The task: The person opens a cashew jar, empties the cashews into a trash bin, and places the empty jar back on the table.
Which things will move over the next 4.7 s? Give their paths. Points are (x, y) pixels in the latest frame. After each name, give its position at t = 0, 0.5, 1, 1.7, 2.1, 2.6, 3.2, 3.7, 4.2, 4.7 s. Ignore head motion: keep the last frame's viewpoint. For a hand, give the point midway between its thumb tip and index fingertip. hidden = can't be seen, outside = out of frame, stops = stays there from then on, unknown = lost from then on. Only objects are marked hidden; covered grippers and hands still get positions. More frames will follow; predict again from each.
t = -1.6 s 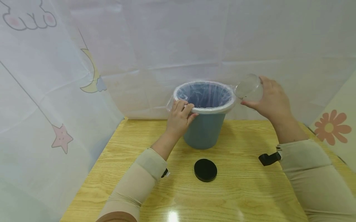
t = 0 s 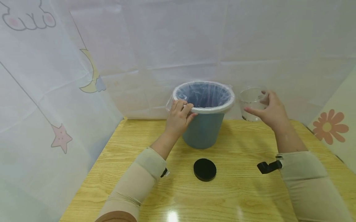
clear plastic jar: (254, 104) (254, 112) (252, 120) (243, 131) (236, 138) (228, 146) (224, 151) (226, 155) (230, 157) (232, 158)
right hand: (259, 99) (258, 113) (257, 119) (247, 127) (241, 135) (233, 143) (230, 149) (231, 152) (236, 154) (239, 155)

